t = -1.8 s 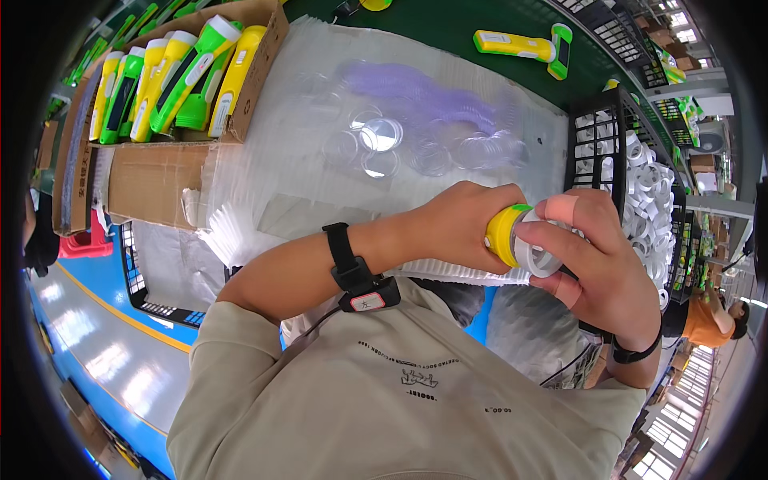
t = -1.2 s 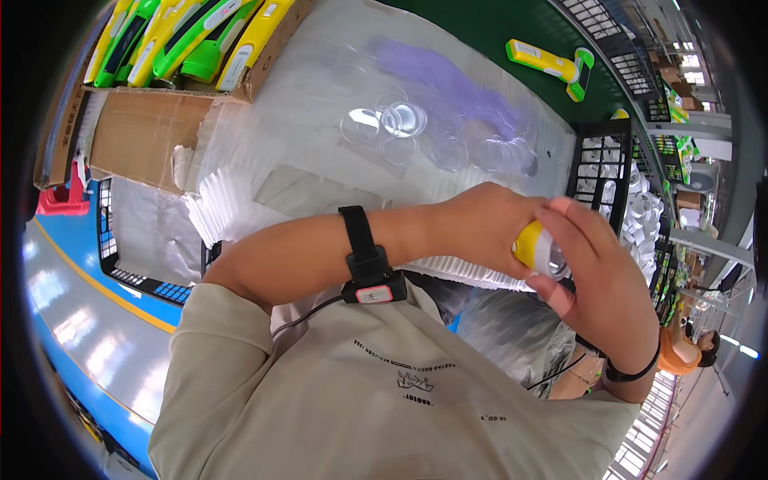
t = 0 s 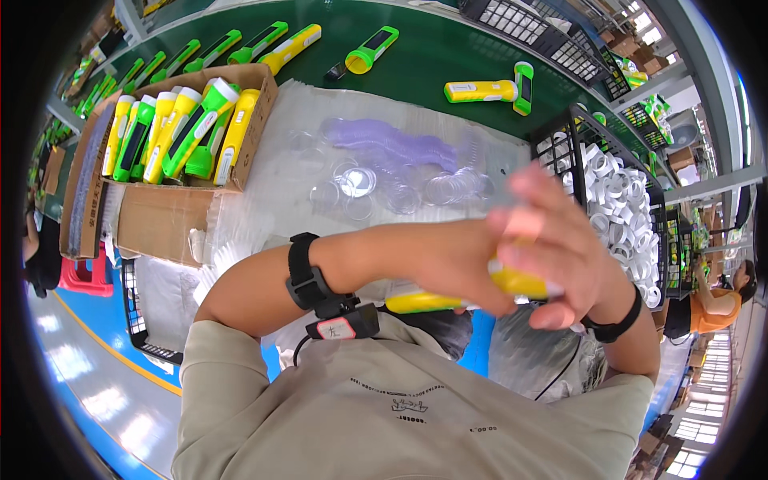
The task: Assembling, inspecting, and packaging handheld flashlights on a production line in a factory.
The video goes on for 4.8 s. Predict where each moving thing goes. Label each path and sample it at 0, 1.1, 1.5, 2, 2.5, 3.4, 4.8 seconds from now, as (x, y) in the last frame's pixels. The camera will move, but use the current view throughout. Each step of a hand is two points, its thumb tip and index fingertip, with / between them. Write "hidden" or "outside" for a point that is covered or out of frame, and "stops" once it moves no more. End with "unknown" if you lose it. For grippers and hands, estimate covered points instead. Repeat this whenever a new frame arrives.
green and yellow flashlight: (480, 288) (474, 238) (463, 247) (475, 253) (461, 236) (434, 73) (452, 85)
green and yellow flashlight: (372, 49) (372, 49) (372, 49) (372, 49) (372, 49) (372, 49) (396, 288)
white plastic ring: (552, 278) (529, 216) (520, 230) (530, 233) (508, 233) (465, 59) (481, 74)
left hand: (506, 299)/(532, 267) (460, 256)/(471, 209) (464, 270)/(470, 223) (469, 282)/(476, 217) (476, 277)/(488, 214) (439, 80)/(429, 56) (418, 289)/(445, 258)
right hand: (554, 312)/(512, 213) (521, 202)/(520, 190) (519, 213)/(493, 194) (532, 197)/(531, 124) (508, 296)/(561, 131) (450, 247)/(443, 185) (438, 243)/(441, 198)

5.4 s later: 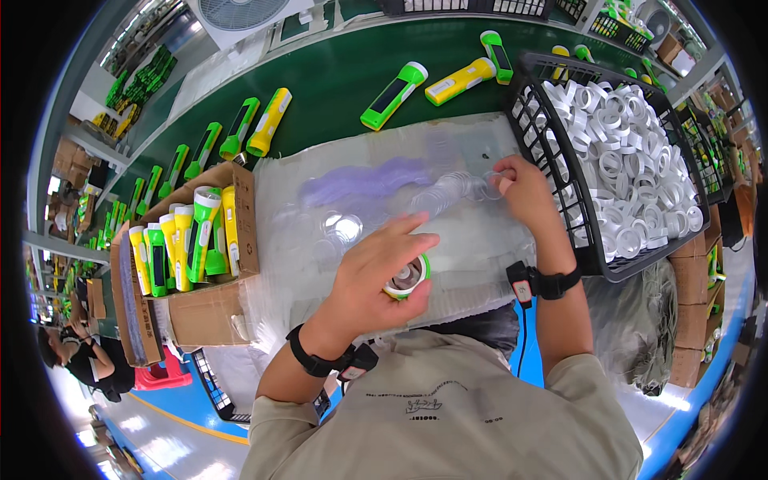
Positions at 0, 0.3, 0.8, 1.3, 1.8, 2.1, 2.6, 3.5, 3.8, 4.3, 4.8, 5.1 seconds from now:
green and yellow flashlight: (407, 277) (422, 281) (433, 282) (429, 287) (388, 275) (388, 273) (418, 269) (462, 250) (475, 248) (476, 234) (491, 208) (466, 258)
white plastic ring: hidden hidden hidden hidden hidden hidden (553, 184) (451, 264) (451, 260) (459, 239) (468, 201) (482, 192)
clear plastic lens: (496, 184) (434, 266) (422, 283) (417, 290) (391, 275) (391, 272) (411, 273) (445, 260) (462, 253) (474, 228) hidden hidden
left hand: (420, 278)/(433, 240) (435, 303)/(414, 222) (451, 312)/(429, 252) (440, 313)/(429, 259) (410, 308)/(389, 246) (409, 305)/(387, 239) (433, 302)/(408, 242) (460, 292)/(445, 238) (465, 287)/(449, 231) (459, 288)/(453, 235) (472, 272)/(467, 224) (481, 282)/(487, 257)
right hand: (489, 183)/(495, 171) (445, 249)/(439, 217) (417, 283)/(403, 220) (391, 277)/(382, 224) (581, 215)/(556, 168) (607, 166)/(619, 148) (556, 176)/(561, 176) (472, 295)/(394, 271) (456, 298)/(407, 258) (459, 281)/(414, 229) (441, 188)/(406, 154) (469, 177)/(398, 136)

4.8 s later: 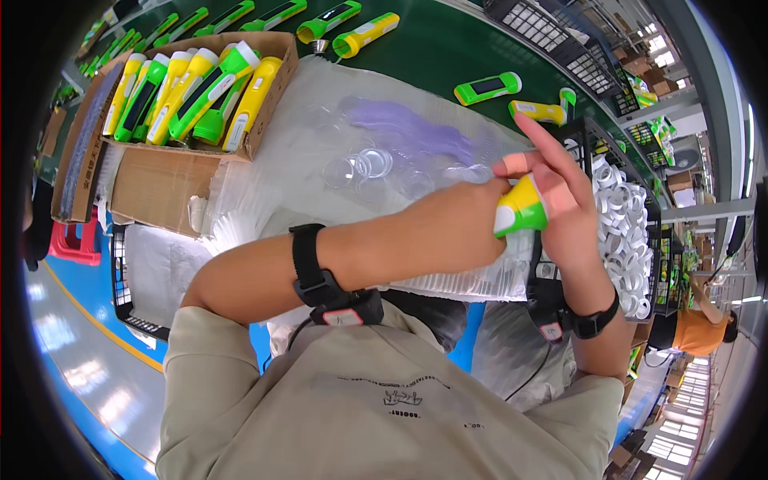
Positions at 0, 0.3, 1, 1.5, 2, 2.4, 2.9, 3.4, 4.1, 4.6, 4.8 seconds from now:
green and yellow flashlight: (506, 214) (474, 243) (420, 74) (477, 85) stops
green and yellow flashlight: (366, 35) (366, 35) (366, 35) (455, 72) (412, 243) (420, 242) (410, 237) (473, 237) (492, 264) (487, 263) (477, 253)
white plastic ring: (546, 192) (544, 193) (469, 52) (505, 79) stops
clear plastic lens: hidden hidden hidden hidden hidden hidden hidden (502, 195) (509, 269) (495, 262) (475, 252)
left hand: (496, 255)/(502, 213) (527, 262)/(522, 246) (437, 69)/(428, 47) (403, 106)/(429, 53) (351, 259)/(373, 202) (374, 287)/(376, 232) (425, 251)/(446, 208) (479, 260)/(497, 216) (489, 294)/(505, 197) (480, 295)/(506, 239) (472, 282)/(489, 232)
right hand: (546, 170)/(514, 128) (602, 175)/(535, 113) (527, 161)/(558, 111) (508, 191)/(534, 129) (413, 270)/(432, 216) (415, 267)/(428, 219) (400, 261)/(420, 211) (489, 201)/(497, 186) (517, 250)/(518, 221) (496, 251)/(506, 203) (543, 277)/(549, 224)

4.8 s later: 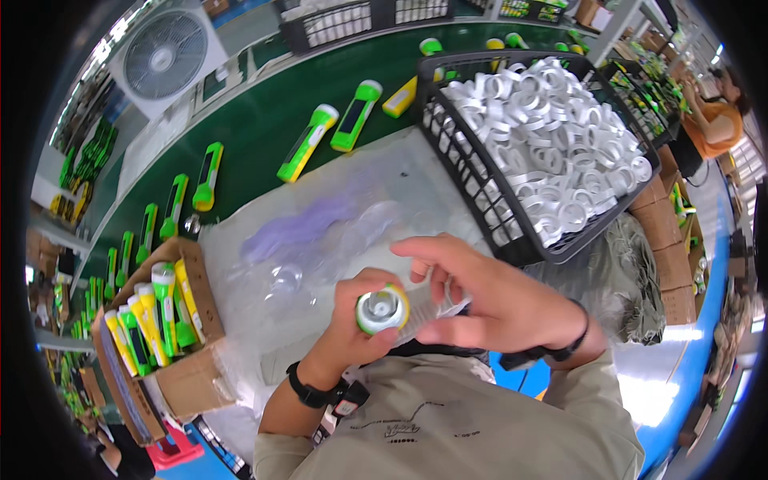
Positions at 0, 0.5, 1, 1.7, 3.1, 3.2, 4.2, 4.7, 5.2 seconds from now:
green and yellow flashlight: (382, 310) (366, 307) (370, 306) (370, 301) (401, 278) (406, 276) (383, 283) (315, 358) (296, 203)
white plastic ring: hidden hidden (533, 106) (416, 249) (381, 294) (394, 285) (363, 295) (309, 293) (318, 163)
clear plastic lens: (382, 308) (361, 307) (375, 303) (381, 293) hidden hidden hidden hidden hidden
left hand: (400, 332)/(380, 283) (382, 330)/(356, 280) (394, 324)/(372, 270) (399, 322)/(375, 257) (444, 286)/(430, 256) (446, 281)/(430, 252) (417, 285)/(392, 249) (382, 341)/(414, 297) (323, 214)/(291, 177)
right hand: (431, 308)/(414, 242) (553, 155)/(545, 144) (541, 115)/(542, 107) (427, 251)/(427, 218) (433, 302)/(403, 258) (435, 299)/(415, 242) (388, 300)/(376, 245) (364, 286)/(293, 245) (392, 191)/(371, 97)

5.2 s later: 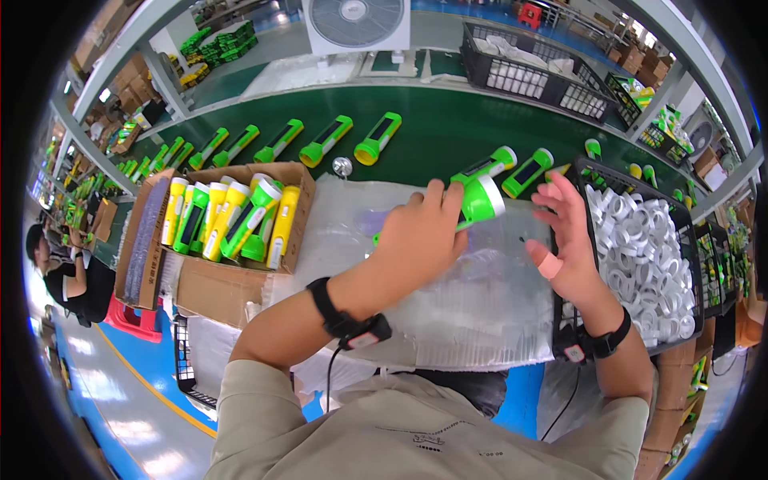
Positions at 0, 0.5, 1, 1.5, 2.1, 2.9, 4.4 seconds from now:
green and yellow flashlight: (454, 214) (420, 147) stops
green and yellow flashlight: (377, 138) (378, 134) (436, 311) (455, 326) (476, 333) (473, 311) (460, 294)
white plastic ring: (491, 196) (444, 129) stops
clear plastic lens: hidden hidden hidden hidden (518, 279) (462, 314) (472, 290)
left hand: (457, 234)/(454, 191) (366, 165)/(354, 147) (395, 342)/(405, 293) (448, 341)/(461, 298) (468, 357)/(494, 312) (470, 339)/(468, 294) (478, 323)/(476, 282)
right hand: (529, 248)/(553, 175) (508, 264)/(514, 205) (414, 341)/(420, 282) (406, 340)/(425, 297) (517, 276)/(522, 262) (463, 310)/(480, 256) (490, 313)/(496, 289)

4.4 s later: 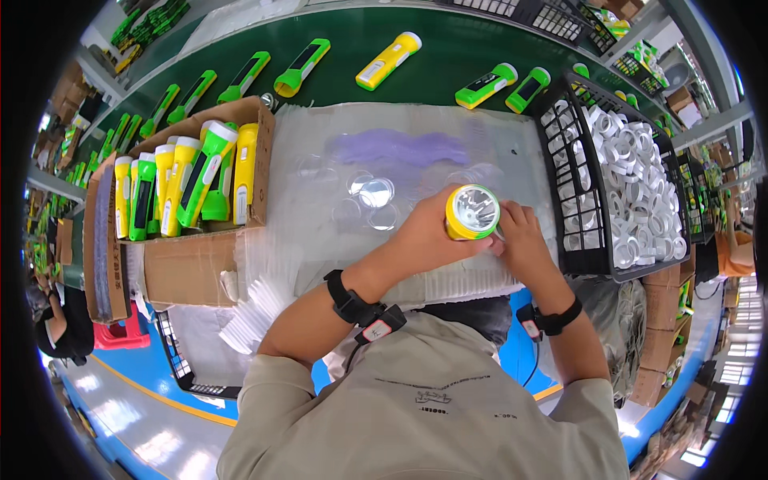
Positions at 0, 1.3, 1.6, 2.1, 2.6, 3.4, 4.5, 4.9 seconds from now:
green and yellow flashlight: (469, 215) (485, 219) (480, 216) (513, 206) (480, 149) (505, 76) stops
white plastic ring: (497, 234) (502, 202) (512, 200) (536, 191) (521, 139) (530, 64) stops
clear plastic lens: (475, 209) (516, 196) hidden hidden hidden hidden hidden hidden
left hand: (487, 245)/(478, 200) (499, 241)/(496, 204) (506, 238)/(497, 201) (507, 232)/(499, 190) (508, 176)/(499, 119) (283, 92)/(265, 76) (436, 216)/(431, 185) (469, 244)/(473, 206)
right hand: (489, 233)/(493, 206) (492, 239)/(496, 191) (495, 207)/(508, 176) (553, 185)/(528, 164) (563, 158)/(555, 143) (520, 188)/(510, 157) (403, 235)/(428, 183) (435, 251)/(427, 189)

